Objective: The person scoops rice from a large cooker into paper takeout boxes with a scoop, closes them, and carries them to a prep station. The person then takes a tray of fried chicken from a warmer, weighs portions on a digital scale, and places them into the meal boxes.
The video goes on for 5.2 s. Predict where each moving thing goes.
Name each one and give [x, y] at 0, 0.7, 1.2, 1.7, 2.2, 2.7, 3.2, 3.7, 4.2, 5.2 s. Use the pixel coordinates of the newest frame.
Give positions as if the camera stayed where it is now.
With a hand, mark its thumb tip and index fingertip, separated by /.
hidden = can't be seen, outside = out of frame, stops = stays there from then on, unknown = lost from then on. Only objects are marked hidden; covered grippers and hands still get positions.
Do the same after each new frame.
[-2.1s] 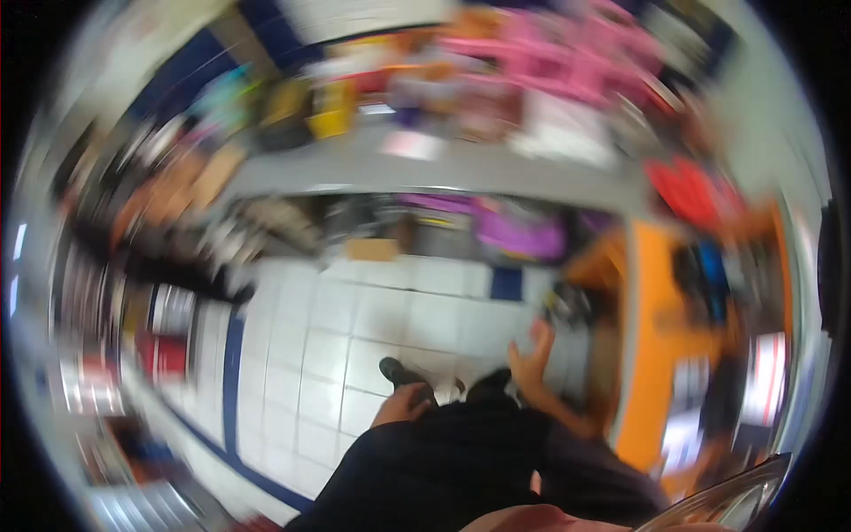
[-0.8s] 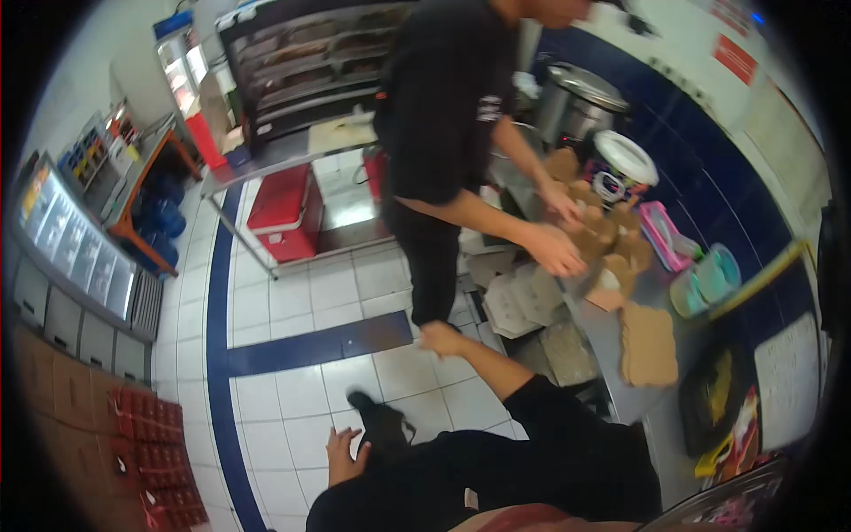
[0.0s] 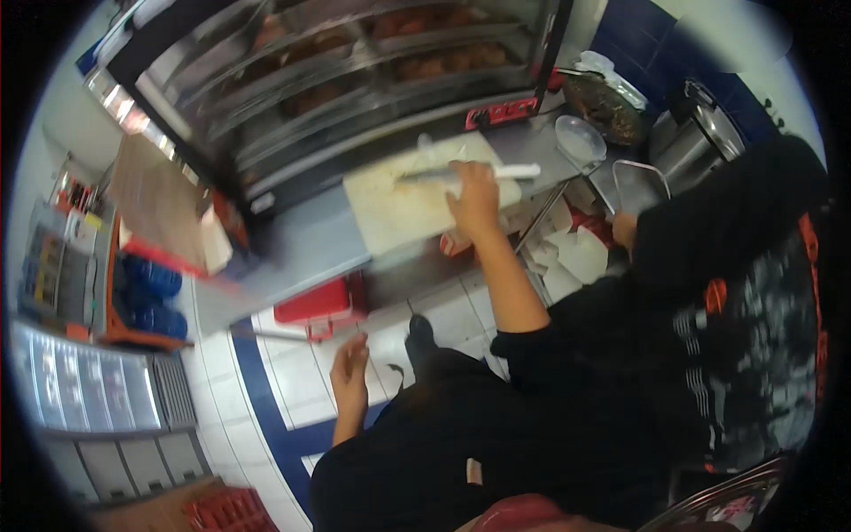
clear plastic bowl: [580, 140] [580, 140] [580, 140] [580, 140] [580, 140] [580, 140] [580, 140] [580, 143] [567, 140] [536, 133]
small digital scale with blue display: [586, 164] [586, 164] [586, 164] [586, 164] [586, 164] [586, 164] [586, 164] [580, 168] [568, 169] [549, 162]
left hand: [363, 352]/[362, 339] [397, 113]/[419, 112] [429, 154]/[444, 166] [396, 126]/[429, 115] [479, 130]/[480, 128] [491, 138]/[489, 135] [505, 143]/[509, 140] [522, 142]/[519, 151] [556, 145]/[540, 143] [521, 147]/[509, 142]
right hand: [452, 194]/[454, 173] [415, 103]/[425, 106] [422, 169]/[427, 164] [427, 188]/[425, 179] [577, 171]/[577, 179] [585, 172]/[594, 181] [579, 170]/[581, 179] [597, 175]/[603, 178] [585, 167]/[583, 163] [569, 167]/[561, 150]

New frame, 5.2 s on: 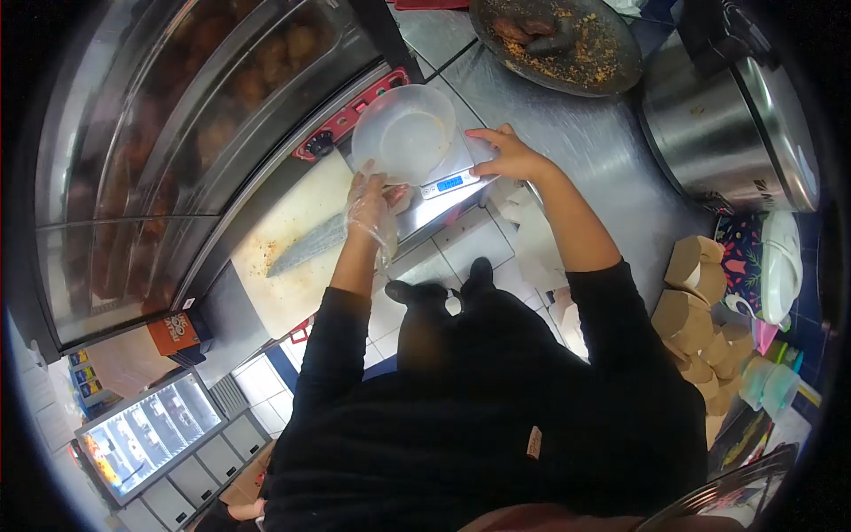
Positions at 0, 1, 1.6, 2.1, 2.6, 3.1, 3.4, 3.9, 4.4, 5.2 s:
clear plastic bowl: [404, 134] [431, 135] stops
left hand: [380, 174]/[369, 159] [391, 158]/[379, 163] [284, 238]/[289, 231] [237, 295]/[244, 281] [207, 340]/[213, 324] [220, 344]/[227, 327] [236, 330]/[243, 313] [274, 273]/[272, 259] [233, 260]/[235, 249] [368, 171]/[359, 157]
right hand: [475, 175]/[467, 135] [477, 178]/[474, 134] [476, 180]/[471, 132] [483, 182]/[477, 133] [480, 175]/[479, 129] [471, 181]/[473, 132] [486, 179]/[484, 129] [494, 170]/[496, 132] [491, 127]/[491, 128] [467, 171]/[474, 158]

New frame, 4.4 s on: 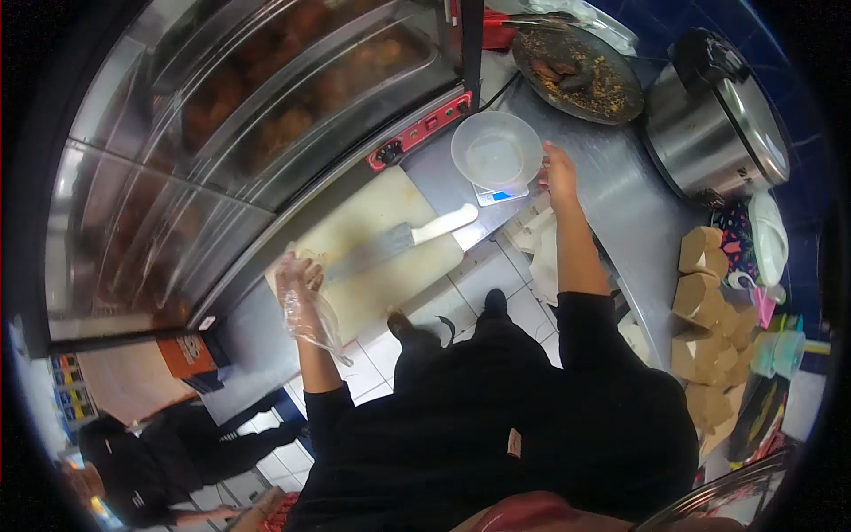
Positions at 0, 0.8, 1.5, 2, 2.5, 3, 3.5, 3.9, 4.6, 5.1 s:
clear plastic bowl: [496, 150] [497, 152] [467, 162] [472, 159] [473, 166] stops
white-handled kitchen knife: [398, 239] [398, 239] [398, 239] [398, 239] [398, 244] [389, 250] stops
sliding glass warmer door: [144, 246] [144, 246] [144, 246] [144, 246] [144, 246] [144, 246] [144, 246] [144, 246] [133, 278] [222, 119]
left hand: [291, 259]/[289, 251] [450, 175]/[434, 166] [439, 191]/[423, 174] [433, 185]/[424, 177] [438, 248]/[440, 224] [439, 258]/[433, 235] [367, 256]/[356, 239] [193, 335]/[168, 333] [140, 329]/[120, 335] [223, 284]/[173, 249]
right hand: [547, 145]/[541, 148] [522, 185]/[525, 175] [519, 188]/[512, 170] [520, 185]/[519, 173] [520, 185]/[519, 173] [518, 186]/[519, 174] [580, 166]/[577, 162] [260, 189]/[257, 173] [119, 263]/[94, 256] [185, 275]/[159, 270]

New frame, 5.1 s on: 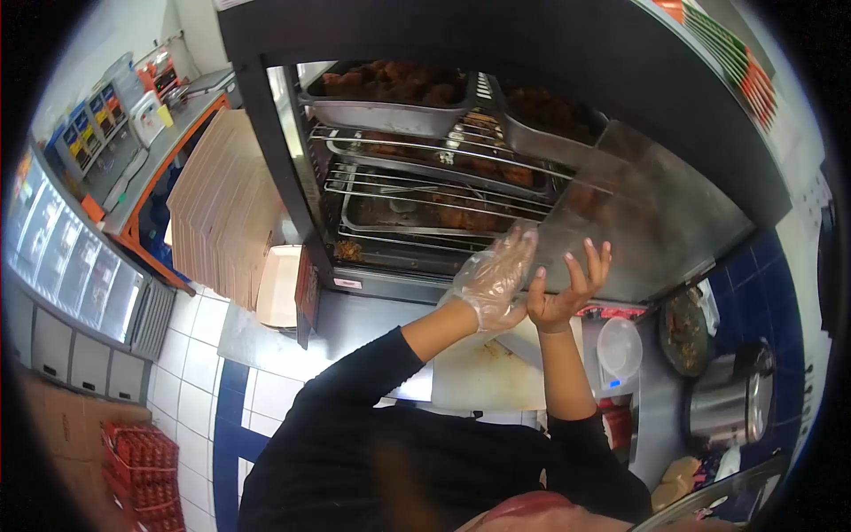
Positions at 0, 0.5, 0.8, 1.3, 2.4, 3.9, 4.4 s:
sliding glass warmer door: [625, 219] [654, 231] stops
steel tray of fried chicken strips: [558, 126] [558, 126] [558, 126] [563, 129] [559, 107] [538, 244] [525, 351]
left hand: [525, 296]/[531, 234] [572, 189]/[580, 159] [602, 118]/[579, 93] [605, 106]/[586, 81] [536, 142]/[539, 119] [358, 113]/[427, 88] [399, 375]/[403, 347]
right hand: [547, 269]/[572, 254] [573, 321]/[595, 309] [594, 344]/[612, 332] [600, 346]/[615, 334] [553, 114]/[564, 104] [564, 431]/[599, 440] [621, 433]/[631, 413]

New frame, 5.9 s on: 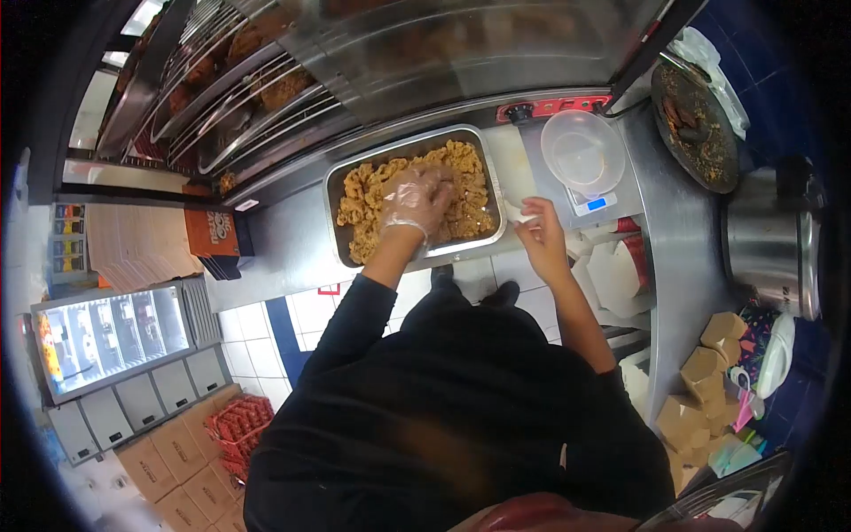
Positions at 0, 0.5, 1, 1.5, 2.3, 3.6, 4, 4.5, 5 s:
steel tray of fried chicken strips: [415, 197] [415, 197] [412, 202] [217, 212] [93, 144] [138, 37] hidden hidden hidden
steel tray of fried chicken chunks: [147, 84] [147, 84] [147, 84] [147, 84] [147, 84] [175, 241] [379, 277] [423, 218] [408, 215]
left hand: [450, 190]/[442, 175] [419, 195]/[409, 186] [345, 242]/[326, 241] [142, 282]/[143, 245] [71, 179]/[75, 141] [207, 400]/[157, 376] [360, 359]/[329, 350] [377, 286]/[376, 263] [453, 203]/[453, 160]
right hand: [517, 227]/[526, 203] [498, 203]/[498, 199] [486, 193]/[496, 200] [401, 239]/[394, 201] [87, 211]/[100, 209] [164, 121]/[185, 120] [464, 216]/[463, 197] [495, 233]/[505, 221] [475, 241]/[492, 230]

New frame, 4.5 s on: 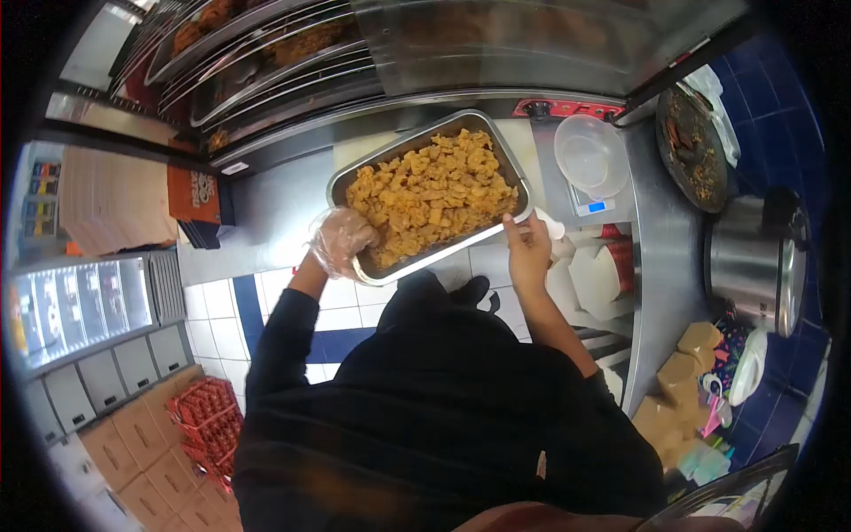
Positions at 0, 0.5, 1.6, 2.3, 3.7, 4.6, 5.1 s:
handful of fried chicken pieces: hidden [466, 159] [600, 160] [589, 159] stops
left hand: [374, 265]/[376, 240] [469, 184]/[472, 141] [610, 148]/[595, 144] [503, 163]/[485, 132] [576, 127]/[551, 113] [502, 163]/[491, 146] [479, 174]/[468, 159]
right hand: [505, 220]/[515, 209] [485, 226]/[501, 217] [620, 263]/[620, 252] [627, 262]/[624, 253] [628, 267]/[625, 257] [610, 191]/[620, 203] [616, 243]/[620, 247]

